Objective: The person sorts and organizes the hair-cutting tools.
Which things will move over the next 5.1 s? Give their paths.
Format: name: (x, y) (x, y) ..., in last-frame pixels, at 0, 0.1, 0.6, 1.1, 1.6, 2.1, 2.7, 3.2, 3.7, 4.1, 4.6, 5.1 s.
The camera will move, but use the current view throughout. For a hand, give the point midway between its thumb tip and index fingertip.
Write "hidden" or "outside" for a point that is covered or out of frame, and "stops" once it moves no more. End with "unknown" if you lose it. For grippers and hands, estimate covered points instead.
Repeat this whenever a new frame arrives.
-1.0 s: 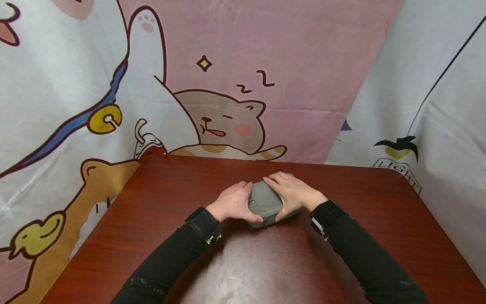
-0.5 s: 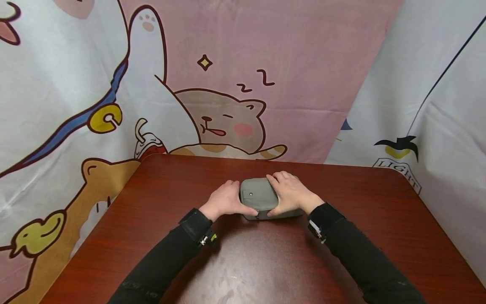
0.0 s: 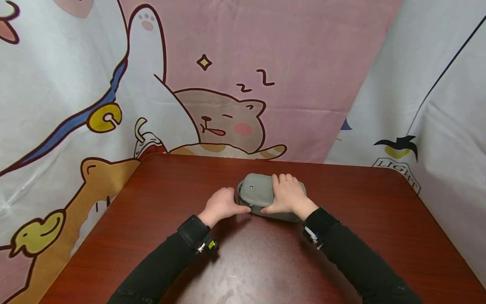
left hand: (245, 209) (245, 211) (249, 211) (252, 211) (251, 211) (248, 210) (245, 207) (244, 209) (241, 209) (241, 207) (241, 201) (241, 196)

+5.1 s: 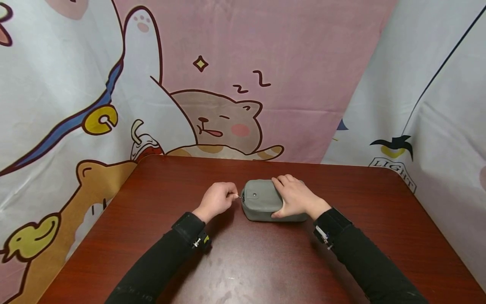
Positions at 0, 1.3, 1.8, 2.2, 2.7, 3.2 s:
left hand: (238, 197) (243, 180) (247, 178) (250, 177) (252, 178) (237, 174)

